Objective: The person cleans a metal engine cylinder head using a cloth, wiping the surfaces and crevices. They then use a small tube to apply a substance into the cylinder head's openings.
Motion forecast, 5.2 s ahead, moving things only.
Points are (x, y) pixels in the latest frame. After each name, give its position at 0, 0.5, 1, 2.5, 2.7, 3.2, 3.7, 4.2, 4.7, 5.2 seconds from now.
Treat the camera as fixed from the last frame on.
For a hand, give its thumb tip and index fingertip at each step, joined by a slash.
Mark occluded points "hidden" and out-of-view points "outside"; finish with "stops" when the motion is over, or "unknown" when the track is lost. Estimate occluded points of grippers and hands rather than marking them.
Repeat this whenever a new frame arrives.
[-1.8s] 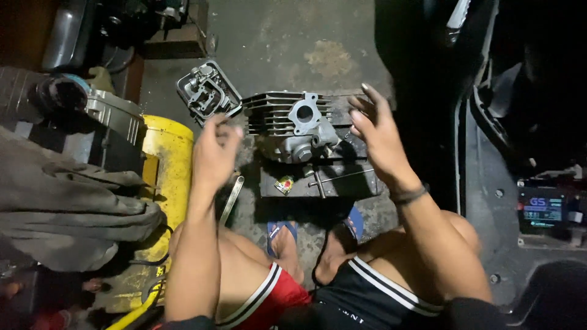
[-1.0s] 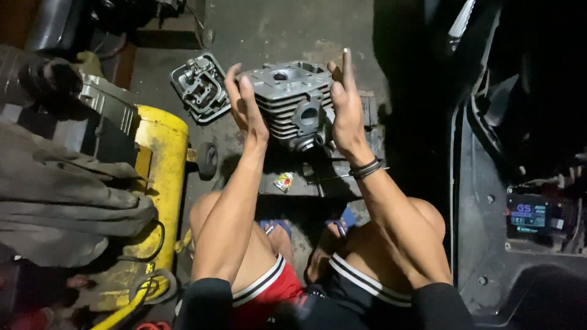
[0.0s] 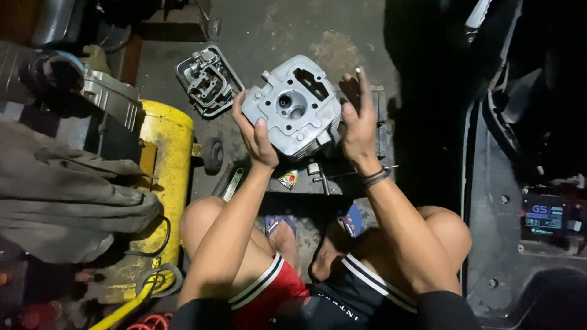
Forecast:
finned metal engine cylinder head: (293, 110) (295, 110) (299, 107) (290, 82) stops
left hand: (265, 118)/(245, 92) (323, 169)/(295, 113) (315, 147)/(294, 113) (294, 80)/(280, 60) (293, 81)/(279, 61) (292, 83)/(278, 63) stops
right hand: (343, 104)/(360, 68) (371, 113)/(385, 83) (376, 119)/(390, 88) (318, 113)/(309, 89) (322, 107)/(304, 86) (312, 118)/(312, 93) (311, 112)/(311, 96) (311, 110)/(316, 104) (311, 113)/(309, 100) (318, 107)/(307, 95)

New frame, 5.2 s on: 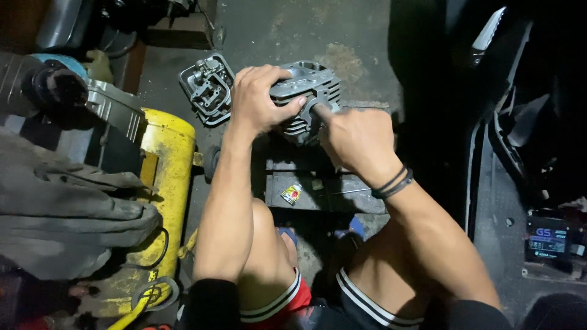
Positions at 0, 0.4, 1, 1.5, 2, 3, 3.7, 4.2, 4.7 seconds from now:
left hand: (306, 105)/(290, 80) (306, 104)/(291, 79) (306, 103)/(291, 79) (306, 102)/(291, 80) (306, 104)/(291, 79) (305, 103)/(290, 77) (303, 106)/(290, 81) (297, 95)/(284, 73) (302, 78)/(281, 62)
right hand: (335, 128)/(322, 114) (332, 125)/(330, 120) (322, 131)/(323, 114) (328, 138)/(324, 112) (330, 141)/(321, 112) (324, 123)/(311, 101) (366, 102)/(306, 104) (398, 106)/(346, 99) (351, 106)/(323, 92)

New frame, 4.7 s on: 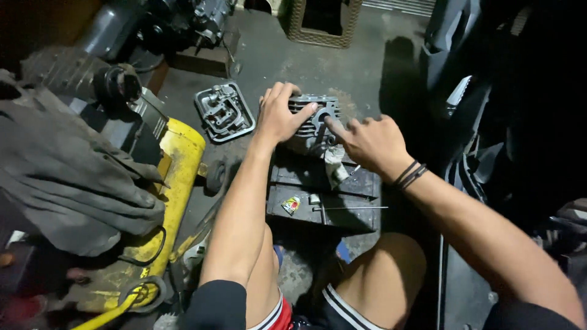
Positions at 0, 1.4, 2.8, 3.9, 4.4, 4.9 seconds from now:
finned metal engine cylinder head: (310, 124) (312, 125) (320, 124) stops
left hand: (316, 109)/(299, 95) (320, 112)/(302, 99) (323, 127)/(306, 107) (326, 132)/(308, 111) stops
right hand: (354, 135)/(333, 122) (344, 134)/(349, 142) (320, 157)/(327, 136) (342, 139)/(346, 151) (357, 140)/(347, 146) (366, 143)/(350, 150)

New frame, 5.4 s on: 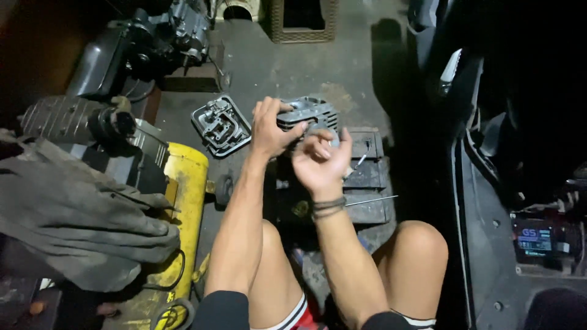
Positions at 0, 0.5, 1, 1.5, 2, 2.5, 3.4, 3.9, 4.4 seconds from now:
left hand: (309, 129)/(289, 112) (307, 123)/(286, 108) stops
right hand: (346, 127)/(333, 137) (342, 119)/(326, 123) (354, 166)/(350, 130) (331, 137)/(331, 135) (324, 137)/(330, 137) (327, 134)/(334, 136) (325, 134)/(334, 141) (326, 141)/(335, 144) (327, 142)/(333, 143)

